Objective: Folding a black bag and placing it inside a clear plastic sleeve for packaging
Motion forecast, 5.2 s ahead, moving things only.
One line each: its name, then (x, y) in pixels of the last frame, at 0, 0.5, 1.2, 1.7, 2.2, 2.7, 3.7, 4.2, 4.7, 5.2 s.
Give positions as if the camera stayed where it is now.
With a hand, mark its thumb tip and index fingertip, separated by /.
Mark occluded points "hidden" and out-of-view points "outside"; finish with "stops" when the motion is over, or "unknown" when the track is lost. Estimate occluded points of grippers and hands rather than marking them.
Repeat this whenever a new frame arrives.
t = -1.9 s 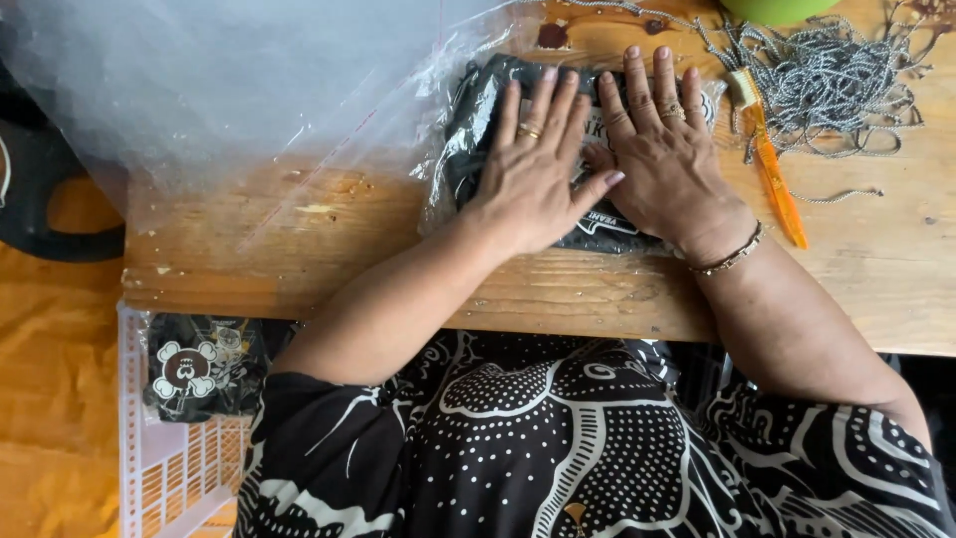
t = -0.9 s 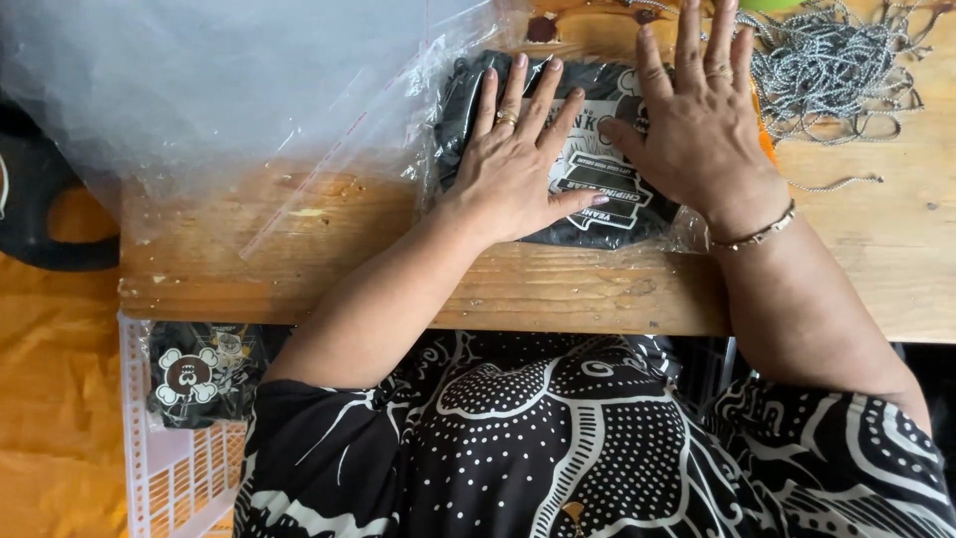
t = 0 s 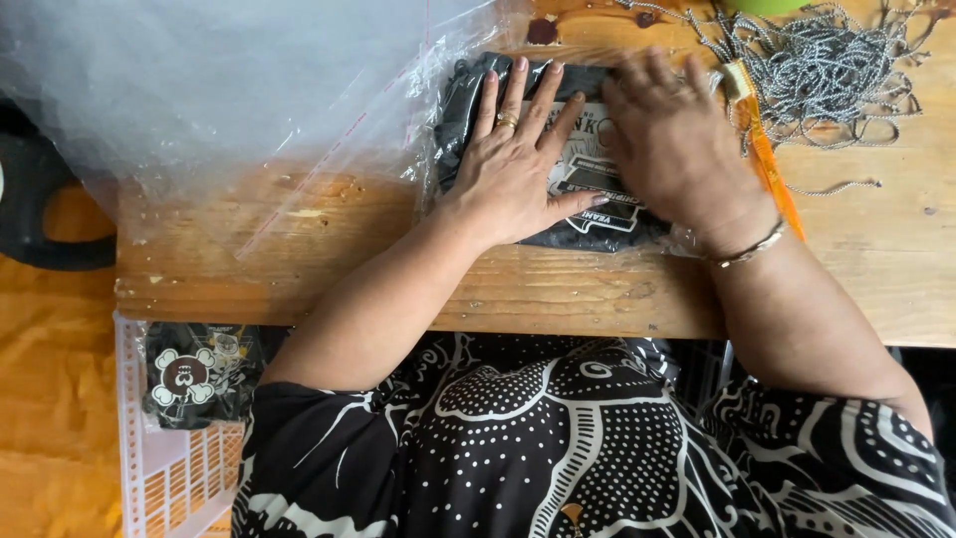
black printed bag in clear plastic sleeve: (563, 152) (562, 152) (566, 151) (567, 151) (567, 151) (567, 151) (587, 161) stops
left hand: (605, 196)/(583, 91) (604, 195)/(582, 90) (605, 196)/(570, 83) (606, 195)/(569, 81) (606, 194)/(569, 78) (605, 170)/(572, 73) (528, 98)/(503, 71) (573, 142)/(547, 60) (564, 132)/(534, 58) (573, 136)/(534, 57)
right hand: (595, 132)/(593, 82) (597, 120)/(593, 84) (612, 104)/(624, 58) (607, 104)/(617, 47) (595, 109)/(597, 51) (578, 133)/(591, 62) (562, 148)/(579, 83) stops

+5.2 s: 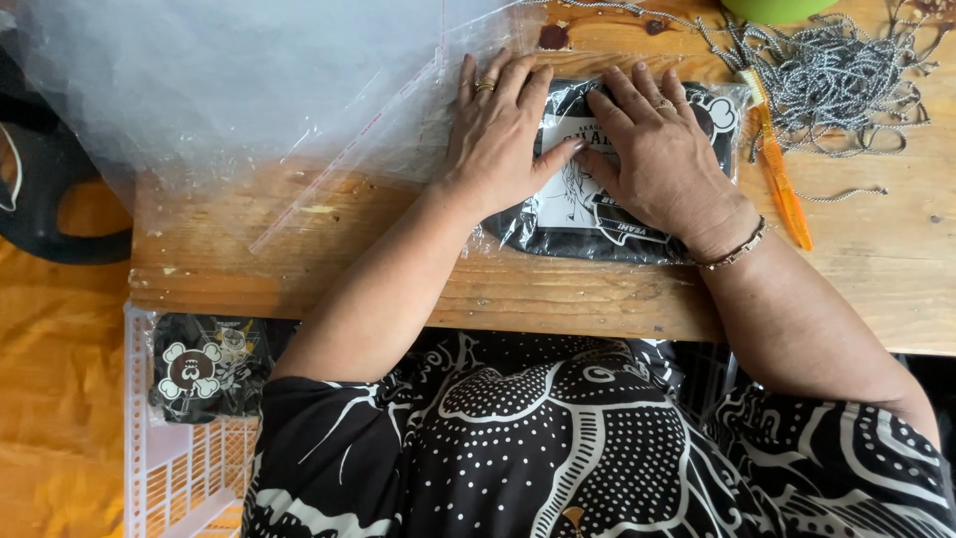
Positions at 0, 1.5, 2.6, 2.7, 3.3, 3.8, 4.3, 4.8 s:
left hand: (583, 141)/(547, 64) (594, 139)/(574, 100) (608, 156)/(562, 149) (607, 150)/(570, 98) (618, 163)/(565, 153) (599, 142)/(557, 58) (611, 201)/(569, 77) (608, 207)/(568, 79)
right hand: (577, 156)/(592, 93) (577, 154)/(591, 92) (588, 161)/(590, 92) (589, 155)/(590, 92) (594, 164)/(589, 89) (583, 156)/(592, 93) (593, 136)/(610, 70) (586, 147)/(607, 72)

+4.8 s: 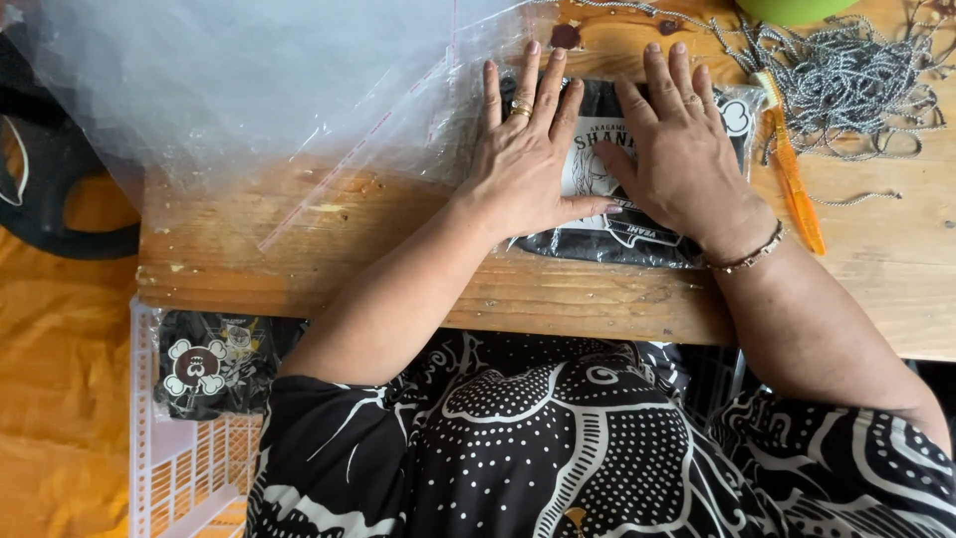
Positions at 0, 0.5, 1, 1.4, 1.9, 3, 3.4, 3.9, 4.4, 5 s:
left hand: (618, 208)/(580, 78) (615, 198)/(580, 75) (617, 193)/(579, 77) (621, 184)/(579, 74) (618, 193)/(580, 76) stops
right hand: (597, 147)/(620, 72) (581, 161)/(604, 81) (592, 152)/(613, 72) (579, 179)/(592, 86) (590, 142)/(626, 70) (584, 144)/(629, 60) (590, 144)/(631, 56) (579, 164)/(611, 80) (566, 174)/(592, 93) (576, 170)/(601, 90)

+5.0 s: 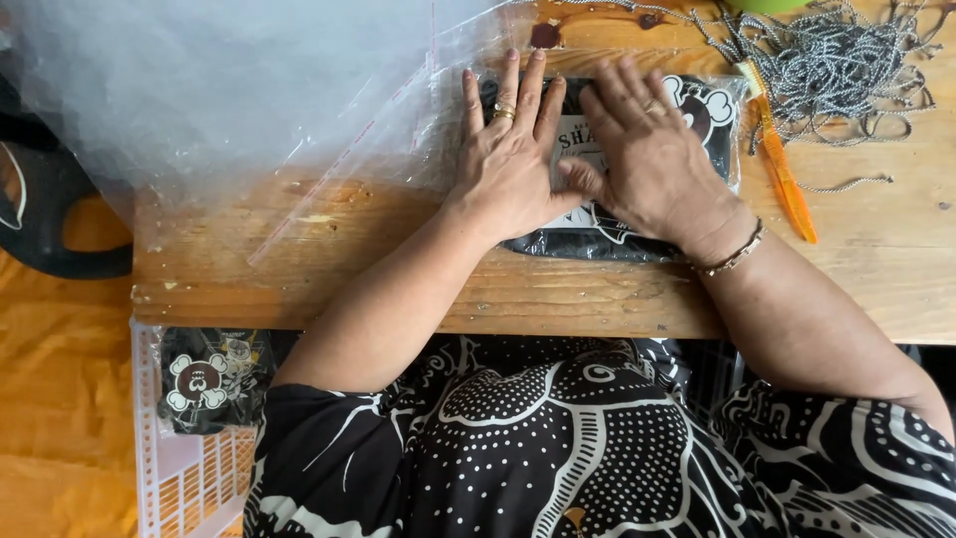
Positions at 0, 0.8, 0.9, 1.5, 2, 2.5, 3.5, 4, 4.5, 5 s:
right hand: (560, 170)/(582, 87) (558, 170)/(584, 87) (560, 166)/(585, 85) (566, 160)/(588, 84) (569, 156)/(591, 88) (568, 157)/(588, 80) (564, 162)/(575, 106) (569, 150)/(586, 121) (603, 120)/(637, 128) (616, 119)/(648, 127)

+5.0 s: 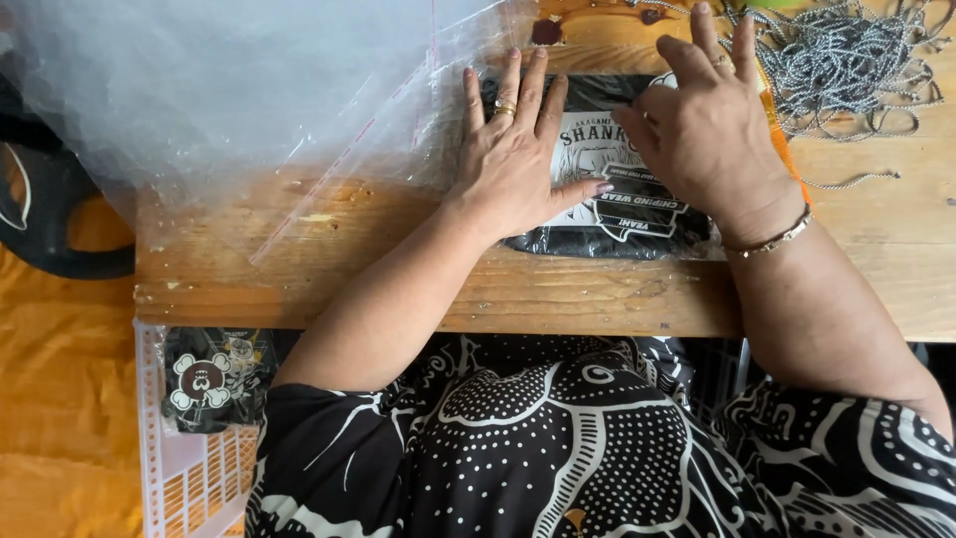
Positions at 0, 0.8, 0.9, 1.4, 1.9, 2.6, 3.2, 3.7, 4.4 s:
right hand: (618, 116)/(650, 124) (591, 149)/(624, 86) (584, 142)/(629, 57) (587, 157)/(592, 103) (558, 184)/(568, 107) (561, 182)/(572, 108) (557, 186)/(564, 117) (559, 173)/(572, 101) (562, 181)/(563, 110)

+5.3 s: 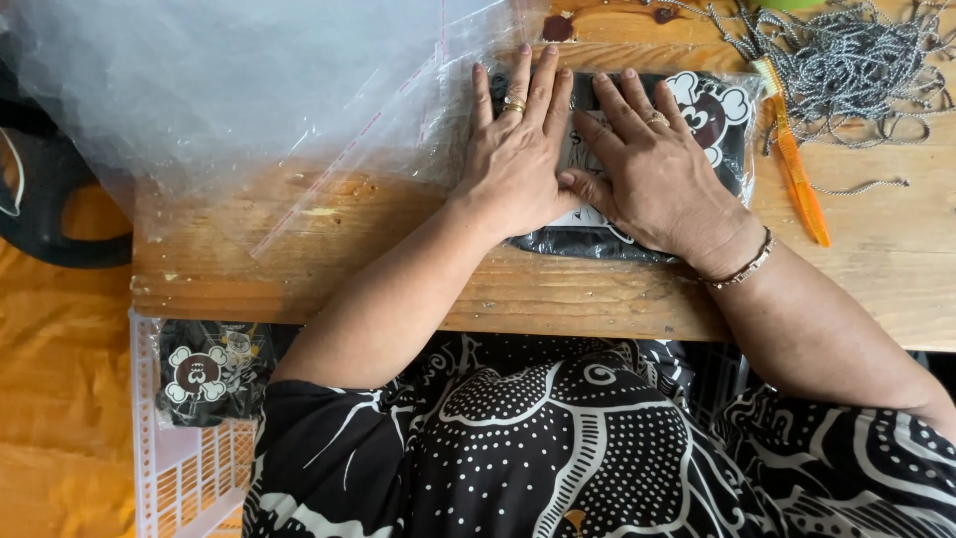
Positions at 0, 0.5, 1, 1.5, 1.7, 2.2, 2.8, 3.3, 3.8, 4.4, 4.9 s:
left hand: (586, 183)/(567, 70) (587, 181)/(568, 68) (589, 185)/(568, 70) (595, 189)/(567, 69) (591, 187)/(567, 69) (593, 192)/(569, 69) (587, 187)/(568, 69) (587, 182)/(568, 70) (586, 184)/(568, 70) (591, 185)/(569, 71) (607, 195)/(569, 67)
right hand: (564, 181)/(574, 112) (565, 180)/(576, 113) (566, 180)/(575, 111) (567, 180)/(576, 114) (565, 180)/(576, 113) (567, 181)/(578, 113) (566, 182)/(578, 114) (565, 182)/(577, 113) (566, 182)/(576, 114) (565, 183)/(577, 115) (561, 207)/(563, 103)

